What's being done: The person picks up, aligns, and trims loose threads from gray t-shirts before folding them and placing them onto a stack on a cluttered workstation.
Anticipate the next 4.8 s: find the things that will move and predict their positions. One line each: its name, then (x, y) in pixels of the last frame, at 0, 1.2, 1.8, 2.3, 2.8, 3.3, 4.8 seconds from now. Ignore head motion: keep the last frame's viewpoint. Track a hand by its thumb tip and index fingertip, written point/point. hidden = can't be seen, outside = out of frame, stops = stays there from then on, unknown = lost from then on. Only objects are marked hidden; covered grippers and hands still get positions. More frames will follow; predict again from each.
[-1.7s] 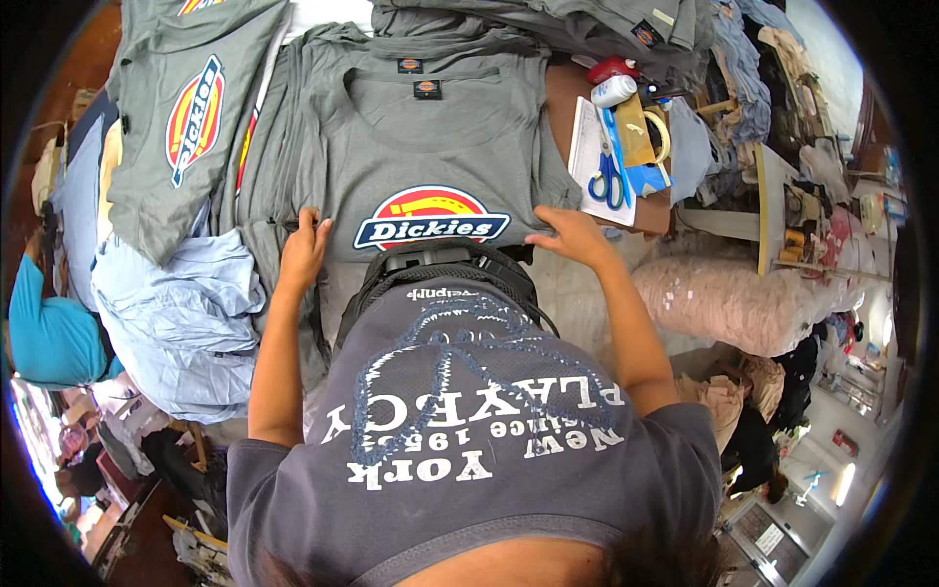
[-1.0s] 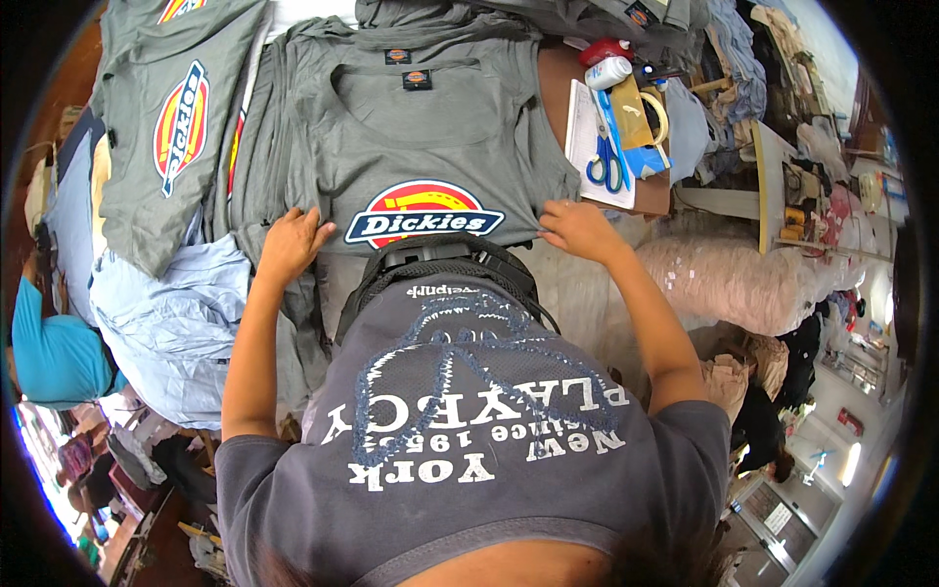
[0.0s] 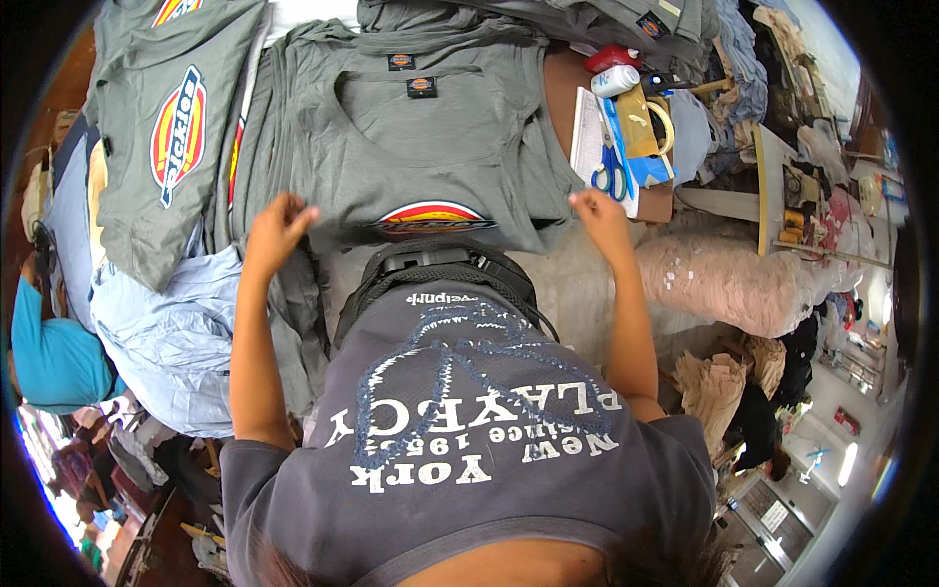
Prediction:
gray sleeveless Dickies t-shirt: (430, 191) (436, 257) (428, 180) (427, 178) (399, 160) (414, 157) (424, 178)
left hand: (314, 214)/(300, 206) (203, 311)/(224, 284) (291, 83)/(305, 88) (288, 74)/(303, 88) (473, 193)/(494, 152) unknown
right hand: (574, 203)/(580, 207) (700, 217)/(670, 209) (555, 49)/(516, 65) (540, 42)/(517, 58) (493, 66)/(507, 49) (495, 40)/(510, 33) (575, 222)/(573, 213)

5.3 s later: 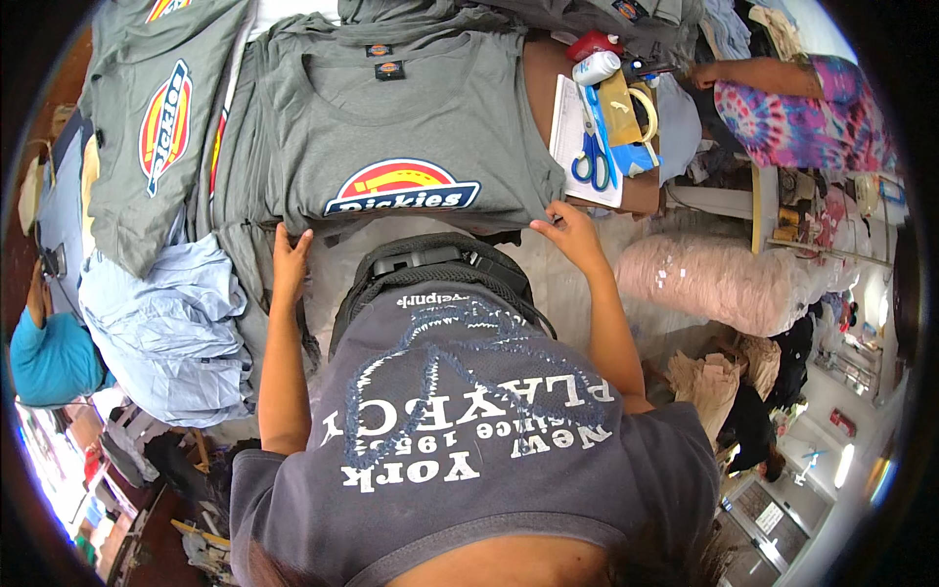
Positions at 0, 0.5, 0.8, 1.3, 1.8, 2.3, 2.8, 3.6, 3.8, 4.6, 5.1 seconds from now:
gray sleeveless Dickies t-shirt: (402, 169) (401, 180) (404, 183) (406, 189) (407, 194) (408, 181) (407, 173) (406, 169) (404, 169) (451, 161) (446, 151)
blue-handled scissors: (590, 153) (590, 153) (590, 153) (590, 153) (590, 153) (590, 153) (590, 153) hidden hidden (590, 149) (554, 124)
left hand: (307, 231)/(295, 224) (307, 255)/(300, 257) (291, 261)/(268, 263) (268, 248)/(265, 255) (280, 263)/(257, 273) (318, 194)/(303, 167) (316, 92)/(297, 75) (309, 64)/(283, 72) (307, 66)/(283, 73) (514, 73)/(504, 62) (500, 64)/(493, 66)
right hand: (537, 226)/(551, 217) (551, 213)/(558, 215) (558, 217)/(566, 219) (566, 227)/(574, 224) (569, 229)/(577, 224) (537, 206)/(543, 196) (474, 95)/(488, 60) (476, 57)/(492, 47) (473, 53)/(490, 47) (584, 175)/(600, 157) (536, 145)/(555, 121)

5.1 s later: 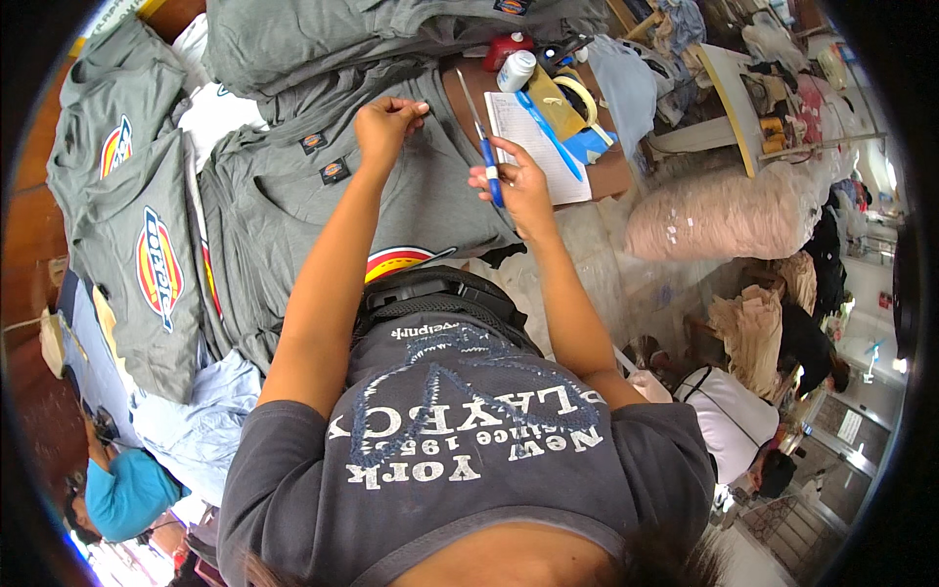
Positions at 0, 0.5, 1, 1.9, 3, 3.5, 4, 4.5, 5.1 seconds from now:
gray sleeveless Dickies t-shirt: (411, 205) (405, 215) (408, 215) (405, 219) (407, 221) (379, 228) stops
blue-handled scissors: (487, 153) (448, 190) (444, 185) (437, 172) (438, 173) (538, 147) (546, 170) stops
left hand: (424, 106)/(420, 110) (392, 114)/(402, 121) (397, 113)/(408, 120) (401, 117)/(411, 121) (407, 120)/(416, 125) (343, 279)/(333, 283) (243, 213)/(229, 210) (256, 183)/(242, 189) (258, 218)/(248, 227)
right hand: (484, 174)/(496, 141) (457, 217)/(455, 186) (453, 208)/(455, 184) (456, 194)/(453, 174) (457, 193)/(453, 171) (556, 169)/(555, 143) (429, 102)/(439, 84) (404, 101)/(417, 90) (449, 107)/(457, 107)

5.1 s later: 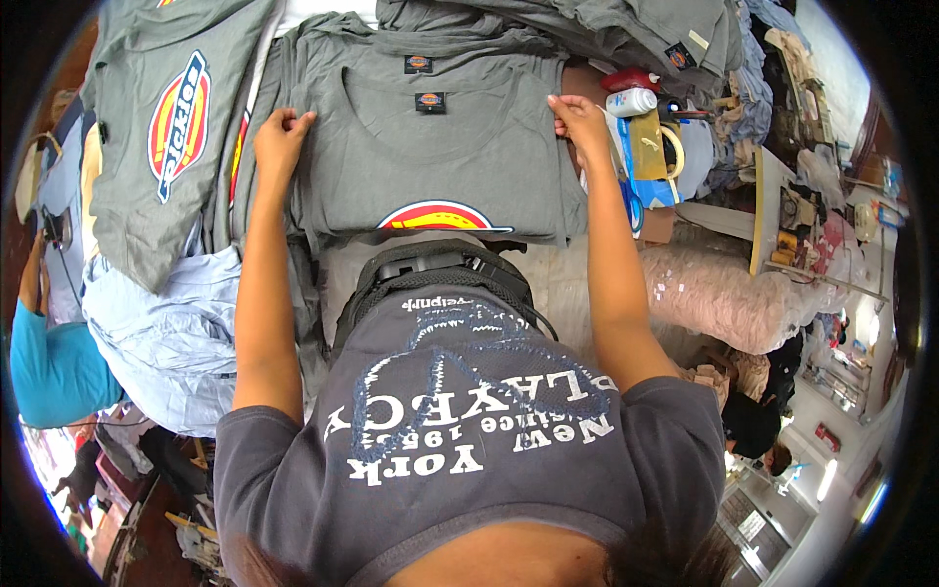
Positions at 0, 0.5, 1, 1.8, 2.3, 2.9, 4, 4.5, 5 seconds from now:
gray sleeveless Dickies t-shirt: (433, 182) (431, 183) (434, 179) (441, 185) (427, 200) (442, 187) stops
left hand: (313, 111)/(295, 116) (309, 82)/(327, 92) (286, 66)/(333, 71) (466, 279)/(469, 176) (331, 147)/(314, 150) (524, 39)/(519, 35) (403, 29)/(413, 7) (334, 142)/(340, 141) (377, 75)/(378, 70)
right hand: (555, 99)/(559, 102) (560, 80)/(533, 97) (599, 59)/(533, 69) (495, 266)/(447, 174) (550, 157)/(509, 156) (483, 214)/(487, 179) (594, 225)/(601, 215) (573, 221)/(573, 215) (590, 208)/(588, 191)

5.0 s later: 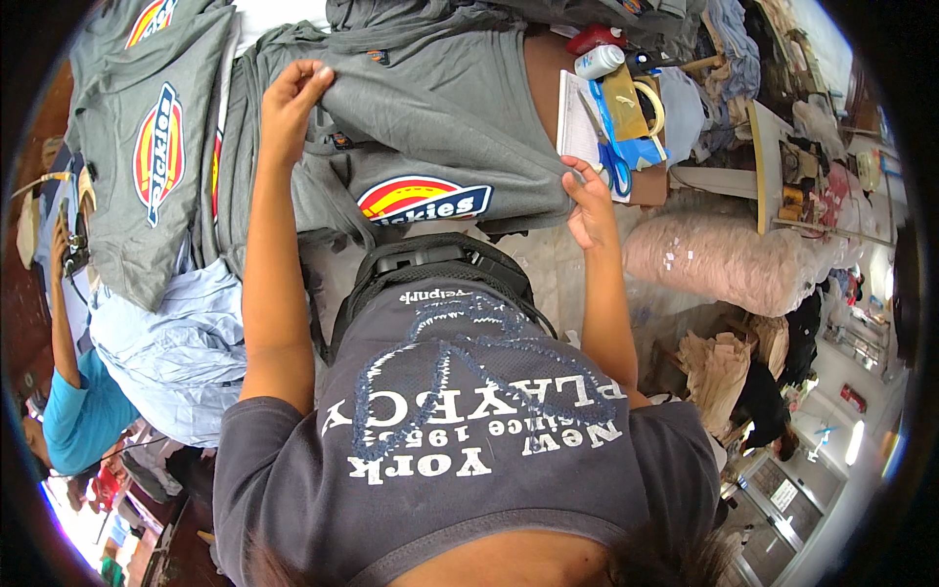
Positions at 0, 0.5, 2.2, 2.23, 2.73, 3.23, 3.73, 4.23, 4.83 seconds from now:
gray sleeveless Dickies t-shirt: (418, 169) (428, 155) (418, 159) (422, 160) (423, 166) (421, 166) (419, 175) (404, 221) (388, 46)
left hand: (330, 77)/(331, 72) (332, 21)/(338, 14) (289, 168)/(283, 163) (294, 176)/(290, 167) (318, 225)/(323, 214) (303, 249)/(307, 242) (277, 208)/(263, 195) (136, 261)/(130, 231) (180, 209)/(176, 199)
right hand: (568, 176)/(566, 160) (591, 183)/(587, 162) (543, 45)/(543, 40) (545, 55)/(547, 49) (544, 104)/(549, 93) (575, 110)/(586, 106) (529, 139)/(531, 110) (718, 164)/(700, 148) (627, 95)/(622, 78)

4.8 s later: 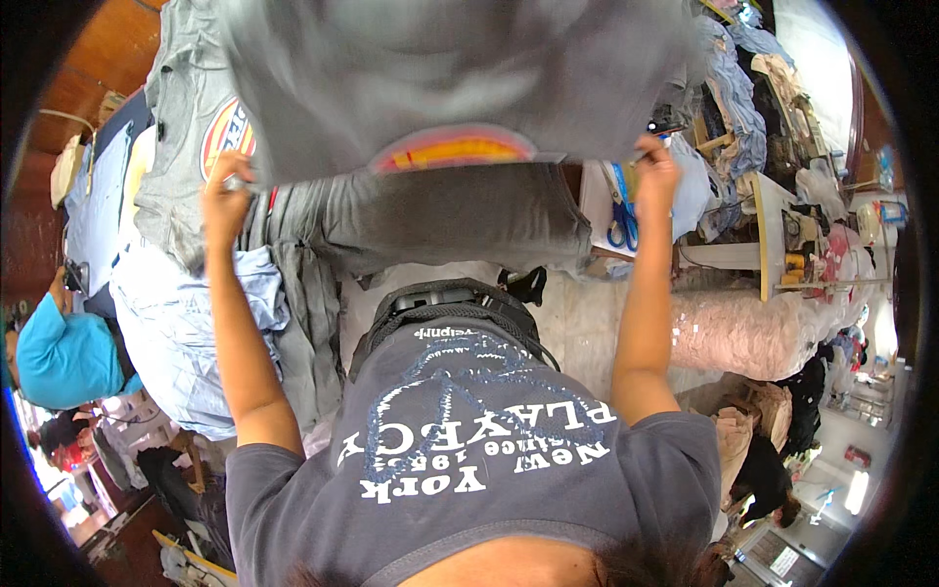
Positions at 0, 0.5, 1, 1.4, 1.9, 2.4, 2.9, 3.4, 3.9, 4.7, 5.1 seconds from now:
gray sleeveless Dickies t-shirt: (455, 95) (450, 200) (444, 203) (446, 224) (446, 211) (442, 270) (446, 199) (444, 189) (442, 190) (455, 192) (456, 202)
left hand: (245, 188)/(247, 174) (353, 212)/(345, 176) (309, 200)/(306, 182) (298, 274)/(308, 247) (378, 108)/(353, 96) (172, 222)/(155, 198) (335, 112)/(346, 87) (380, 108)/(378, 82) (364, 84)/(353, 57) (359, 258)/(358, 260) (336, 261)/(350, 272)
right hand: (638, 160)/(634, 145) (562, 201)/(583, 183) (567, 171)/(578, 168) (591, 224)/(602, 218) (466, 173)/(491, 154) (764, 276)/(765, 250) (563, 113)/(578, 90) (519, 124)/(529, 104) (529, 117)/(536, 107) (548, 267)/(553, 262) (558, 293)/(556, 295)

